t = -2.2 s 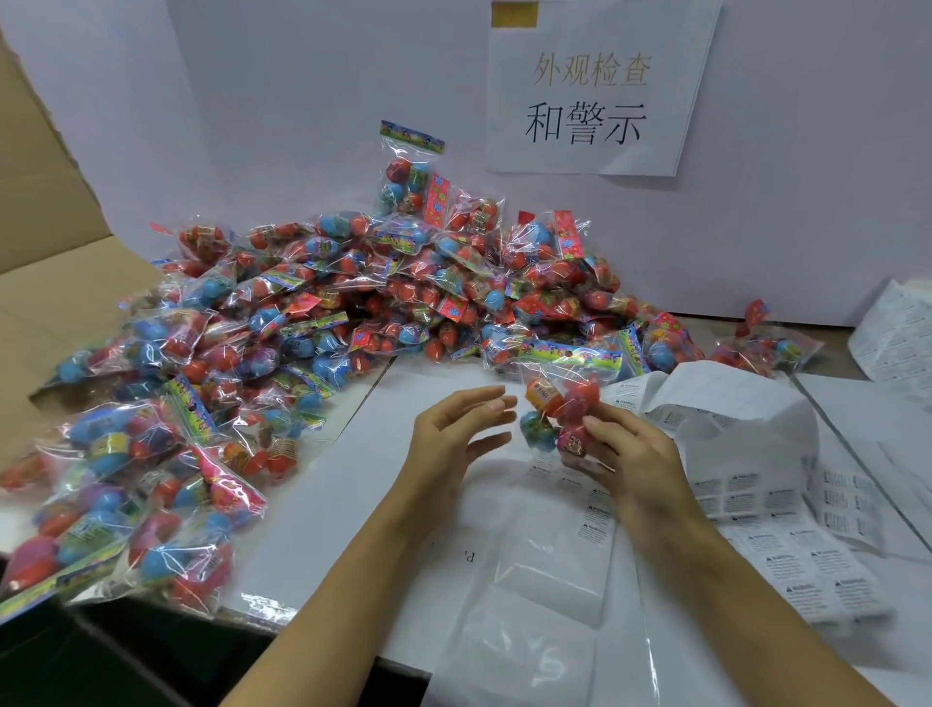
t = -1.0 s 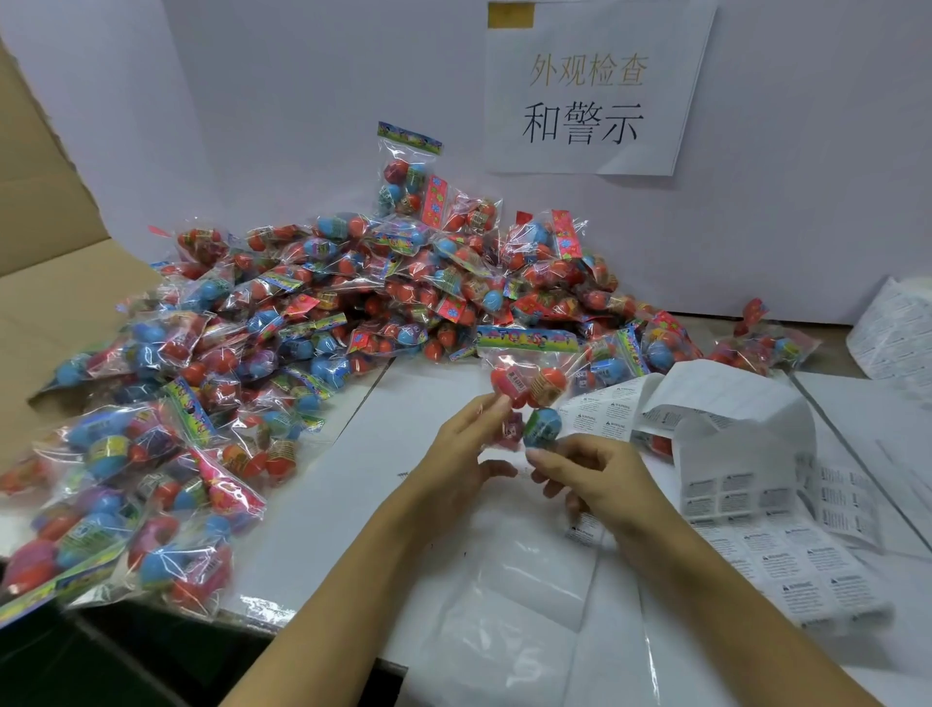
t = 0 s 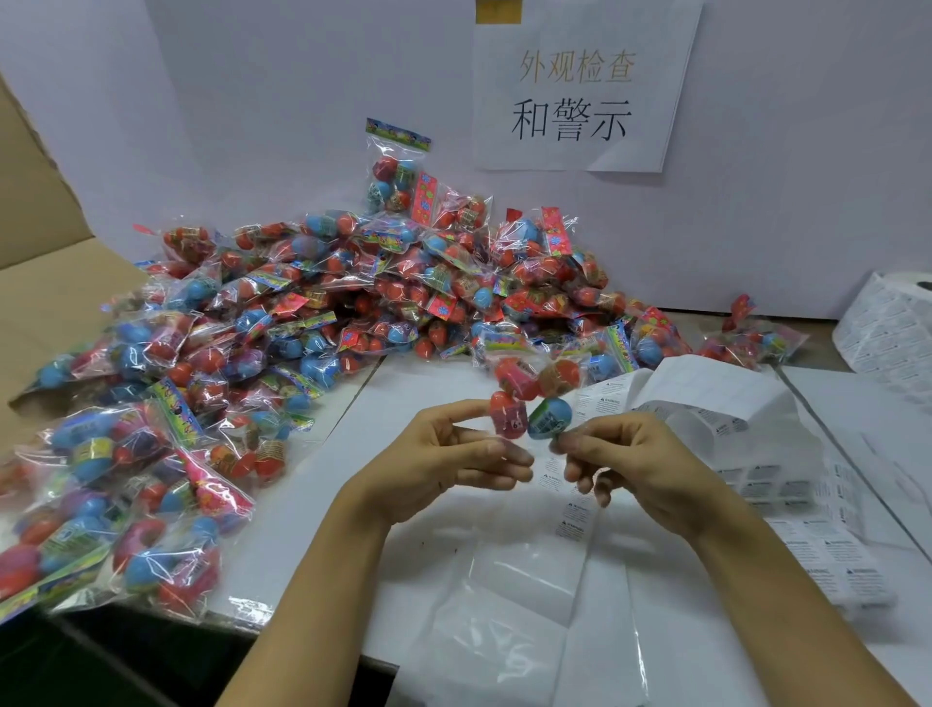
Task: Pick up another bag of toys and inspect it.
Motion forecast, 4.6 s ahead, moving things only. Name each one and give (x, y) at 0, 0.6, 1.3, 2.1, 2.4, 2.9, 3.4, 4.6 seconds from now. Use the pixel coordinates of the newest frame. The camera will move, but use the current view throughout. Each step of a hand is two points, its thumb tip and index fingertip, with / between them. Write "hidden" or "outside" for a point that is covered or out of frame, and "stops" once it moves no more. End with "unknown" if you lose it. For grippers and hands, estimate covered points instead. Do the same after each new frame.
clear bag of multicolored toy eggs: (530, 391) (534, 388) (539, 405) (536, 397) (535, 402) (528, 399) (551, 450) (452, 430)
left hand: (505, 446)/(522, 415) (506, 425)/(499, 393) (526, 437)/(523, 368) (526, 451)/(524, 455) (513, 451)/(515, 458) (499, 447)/(505, 448) (538, 461)/(531, 434) (440, 398)/(404, 377)
right hand: (560, 442)/(551, 454) (557, 418)/(599, 448) (546, 426)/(544, 417) (542, 446)/(547, 463) (553, 448)/(535, 465) (568, 446)/(564, 452) (561, 424)/(556, 420) (587, 398)/(571, 408)

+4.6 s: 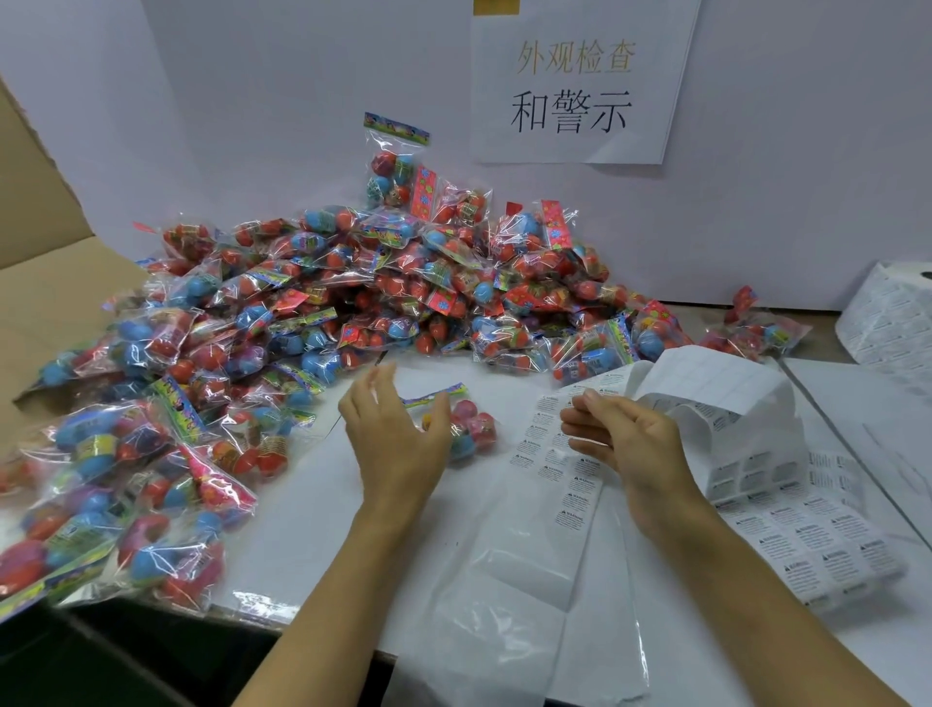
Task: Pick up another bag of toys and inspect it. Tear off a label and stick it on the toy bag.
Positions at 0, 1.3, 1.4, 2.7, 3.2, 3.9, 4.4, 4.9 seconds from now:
clear bag of multicolored toy eggs: (453, 424) (435, 406) stops
long white strip of warning labels: (597, 388) (573, 386) (573, 384) (579, 391) (577, 391) (582, 390) (578, 387) (568, 377)
left hand: (440, 392)/(405, 372) (521, 479)/(509, 425) (518, 476)/(509, 419) (521, 479)/(510, 408) (525, 467)/(504, 399) (528, 467)/(504, 396) (524, 474)/(494, 383) (532, 462)/(492, 378)
right hand: (588, 391)/(571, 401) (535, 458)/(546, 456) (531, 468)/(542, 460) (533, 467)/(537, 472) (522, 470)/(536, 473) (535, 473)/(539, 480) (550, 464)/(540, 462) (540, 461)/(544, 455)

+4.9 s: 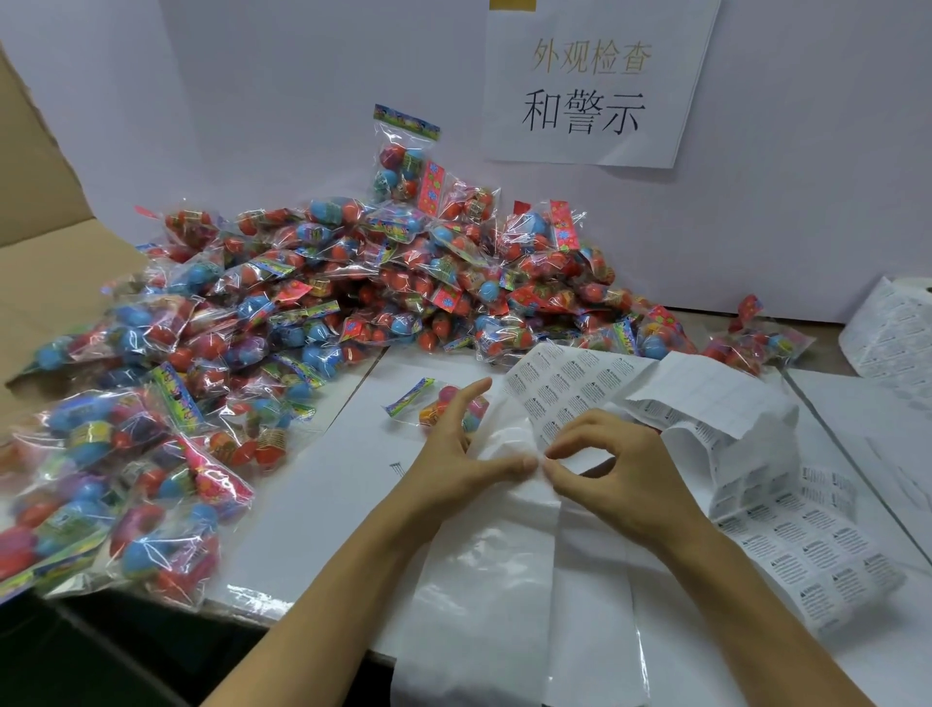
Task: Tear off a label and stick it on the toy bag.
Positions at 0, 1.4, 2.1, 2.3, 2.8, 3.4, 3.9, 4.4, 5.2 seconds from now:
clear bag of multicolored toy eggs: (437, 405) (437, 405) (437, 405) (437, 405) (474, 409) (539, 407) (537, 449) (553, 433) (507, 403)
long white strip of warning labels: (580, 380) (616, 383) stops
small white warning label: (540, 458) (566, 429) (534, 434) (574, 407) (590, 361) (643, 359) (631, 355) (676, 349) (537, 436)
left hand: (536, 465)/(496, 378) (545, 444)/(542, 443) (519, 426)/(535, 437) (522, 430)/(513, 426) (490, 439)/(489, 399) (530, 418)/(475, 359) (524, 431)/(527, 433) (560, 474)/(553, 433) (517, 418)/(518, 400)
right hand: (544, 464)/(549, 458) (572, 423)/(573, 429) (539, 434)/(545, 436) (558, 422)/(562, 431) (558, 416)/(591, 368) (555, 418)/(633, 358) (552, 425)/(625, 358) (580, 404)/(670, 353) (549, 433)/(550, 444)

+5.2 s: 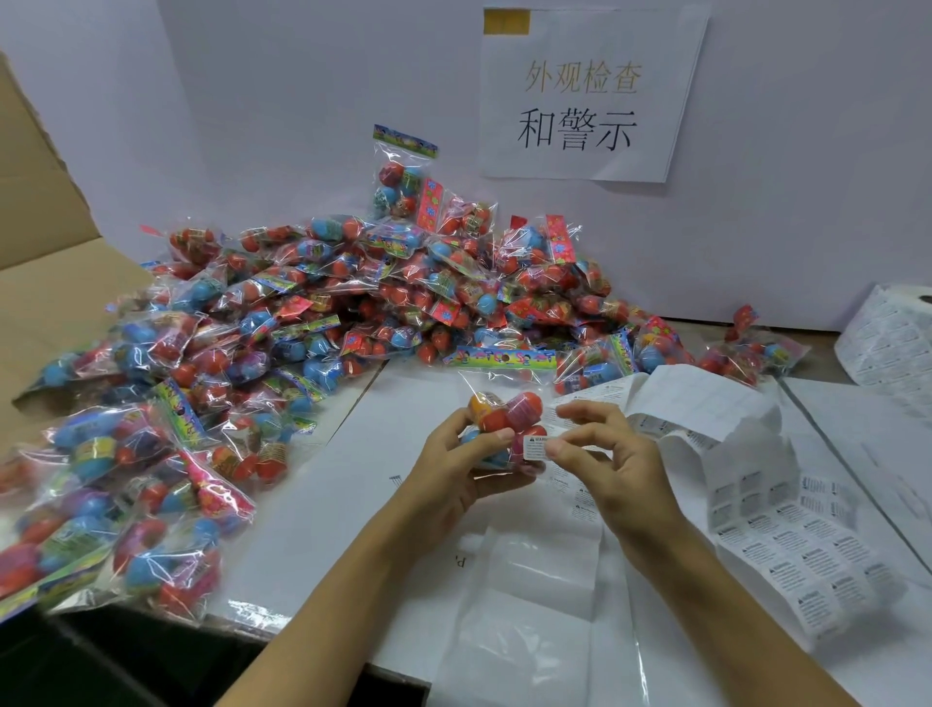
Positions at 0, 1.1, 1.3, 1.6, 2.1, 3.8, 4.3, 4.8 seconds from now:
clear bag of multicolored toy eggs: (504, 415) (499, 411) (501, 413) (504, 415) (502, 414) (500, 412) (544, 420) outside
small white warning label: (534, 448) (529, 445) (534, 451) (537, 452) (536, 451) (532, 442) (561, 457) hidden
left hand: (514, 429)/(516, 412) (530, 443)/(510, 401) (530, 441)/(512, 405) (532, 443)/(515, 407) (528, 443)/(513, 407) (524, 433)/(513, 406) (540, 457)/(514, 417) unknown
right hand: (547, 444)/(548, 456) (547, 434)/(551, 430) (549, 434)/(558, 434) (542, 437)/(550, 439) (563, 422)/(574, 416) (554, 432)/(543, 440) (562, 437)/(568, 424) outside

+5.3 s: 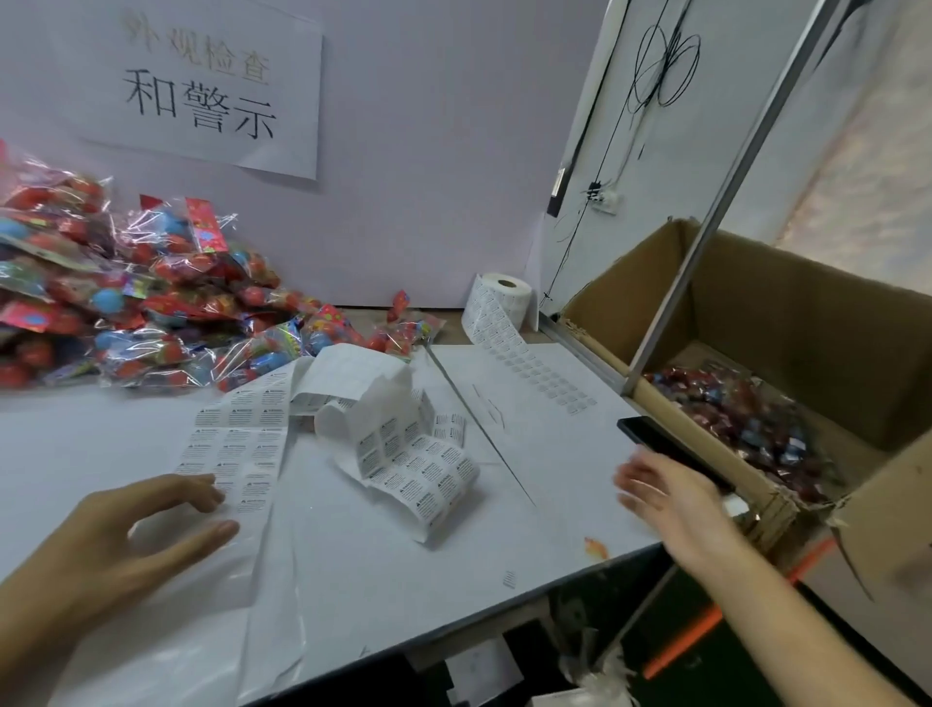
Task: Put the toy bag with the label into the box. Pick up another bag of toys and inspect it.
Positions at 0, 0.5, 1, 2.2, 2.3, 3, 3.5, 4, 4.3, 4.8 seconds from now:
clear bag of mostly red toy eggs: outside outside outside outside outside (160, 454) (156, 435) (180, 452) (184, 442) (165, 420)
left hand: (207, 554)/(200, 508) (180, 500)/(186, 491) (129, 464)/(122, 474) outside outside (113, 412)/(92, 389) (171, 417)/(173, 430) (166, 421)/(194, 438) (217, 469)/(211, 433) (162, 421)/(176, 415)
right hand: (631, 447)/(617, 451) (177, 437)/(172, 446) (165, 448)/(160, 462) (150, 452)/(150, 467) (151, 450)/(151, 465) (161, 416)/(180, 450) (169, 397)/(172, 426) (196, 426)/(209, 442) (209, 413)/(217, 433) (202, 420)/(199, 413)

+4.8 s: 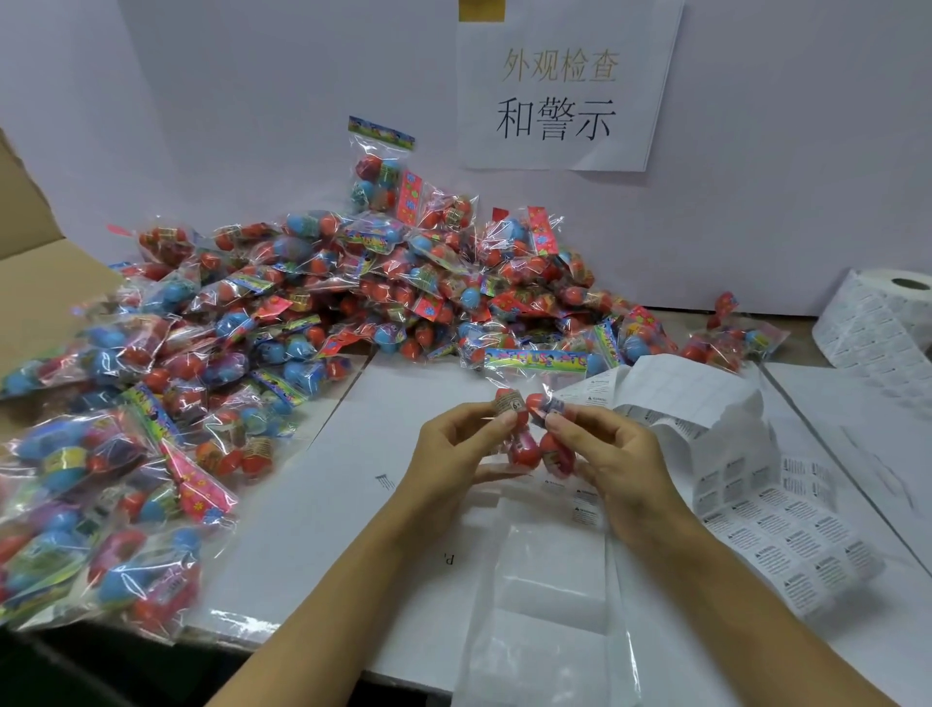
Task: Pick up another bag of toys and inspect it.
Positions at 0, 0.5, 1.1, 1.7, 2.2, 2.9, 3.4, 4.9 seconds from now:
clear bag of mostly red toy eggs: (534, 417) (532, 415) (534, 396) (524, 405) (533, 401) (514, 409) (512, 407) (515, 398)
left hand: (518, 412)/(522, 406) (518, 414)/(520, 405) (509, 417)/(499, 394) (503, 419)/(493, 391) (516, 419)/(499, 420) (501, 402)/(512, 404) (499, 400)/(511, 403) (532, 462)/(512, 414)
right hand: (550, 418)/(543, 409) (552, 416)/(557, 403) (551, 424)/(554, 405) (548, 432)/(532, 417) (542, 433)/(544, 410) (545, 423)/(536, 419) (541, 420)/(533, 420) (527, 460)/(525, 469)

